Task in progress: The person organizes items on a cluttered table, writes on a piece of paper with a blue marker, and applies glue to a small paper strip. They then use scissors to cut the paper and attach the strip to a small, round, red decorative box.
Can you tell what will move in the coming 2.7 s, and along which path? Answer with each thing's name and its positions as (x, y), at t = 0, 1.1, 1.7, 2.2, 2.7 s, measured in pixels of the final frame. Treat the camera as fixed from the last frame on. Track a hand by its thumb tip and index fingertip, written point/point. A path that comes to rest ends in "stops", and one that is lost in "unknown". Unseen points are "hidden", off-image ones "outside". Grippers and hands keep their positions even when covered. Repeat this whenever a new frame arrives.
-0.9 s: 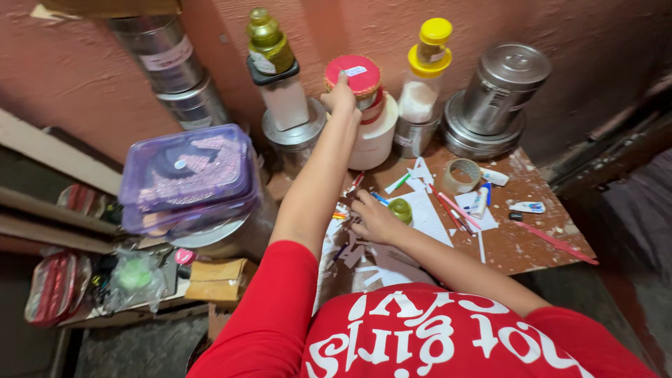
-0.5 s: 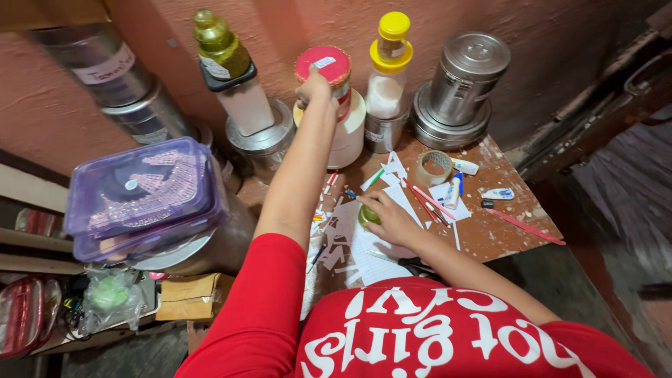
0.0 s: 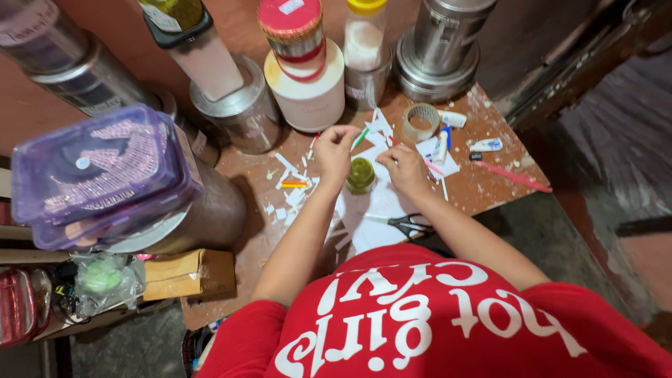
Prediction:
black-handled scissors: (405, 223) (405, 223) (412, 216) (418, 211) (416, 221)
left hand: (350, 129)/(350, 128) (348, 217)/(345, 217) (318, 260)/(309, 259) (322, 239)/(312, 228) (336, 233)/(326, 218)
right hand: (380, 160)/(381, 159) (366, 206)/(370, 203) (382, 229)/(369, 218) (417, 221)/(412, 206) (431, 232)/(435, 212)

